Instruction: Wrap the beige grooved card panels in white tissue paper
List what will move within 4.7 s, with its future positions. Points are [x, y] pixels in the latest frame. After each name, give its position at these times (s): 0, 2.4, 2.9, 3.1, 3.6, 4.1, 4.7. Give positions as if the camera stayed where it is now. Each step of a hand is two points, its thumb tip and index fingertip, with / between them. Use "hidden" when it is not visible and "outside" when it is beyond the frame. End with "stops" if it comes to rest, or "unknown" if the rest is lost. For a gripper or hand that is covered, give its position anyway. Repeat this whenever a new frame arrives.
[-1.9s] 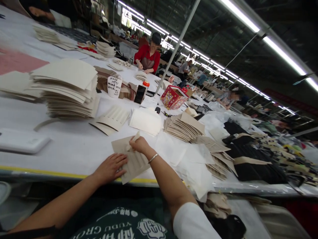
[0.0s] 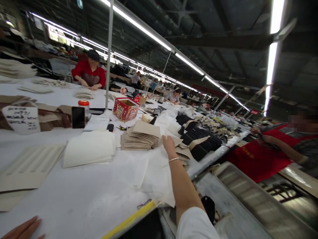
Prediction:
dark flat board with brown edge: hidden hidden [210, 215] [216, 218] [181, 197] [139, 236] [101, 218]
stained white tissue piece: hidden hidden hidden hidden hidden [146, 190] [110, 180]

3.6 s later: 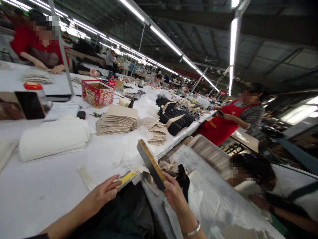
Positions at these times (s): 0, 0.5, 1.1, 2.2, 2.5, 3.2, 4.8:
dark flat board with brown edge: [152, 164] [114, 201] [73, 198] [46, 189] [53, 189] [56, 191] [27, 213]
stained white tissue piece: hidden [120, 166] [78, 164] [52, 192] [62, 194] [71, 194] [58, 209]
left hand: [116, 189]/[122, 177] [117, 185]/[119, 181] [70, 185]/[65, 175] [29, 214]/[40, 194] [39, 205]/[45, 191] [49, 202]/[54, 187] [45, 207]/[43, 196]
right hand: [166, 180]/[160, 172] [141, 175]/[145, 161] [132, 167]/[134, 166] [47, 192]/[61, 193] [62, 189]/[64, 201] [79, 193]/[85, 201] [63, 204]/[60, 217]

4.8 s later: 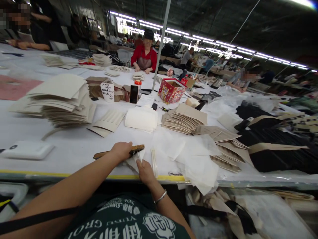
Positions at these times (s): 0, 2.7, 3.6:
dark flat board with brown edge: [124, 152] [125, 160] [128, 146]
clean white tissue sheet: hidden [195, 164] [146, 159]
left hand: [131, 155]/[130, 148] [132, 148]/[129, 142] [149, 153]/[146, 154]
right hand: [138, 160]/[135, 166] [179, 152]/[176, 151] [174, 138]/[174, 138]

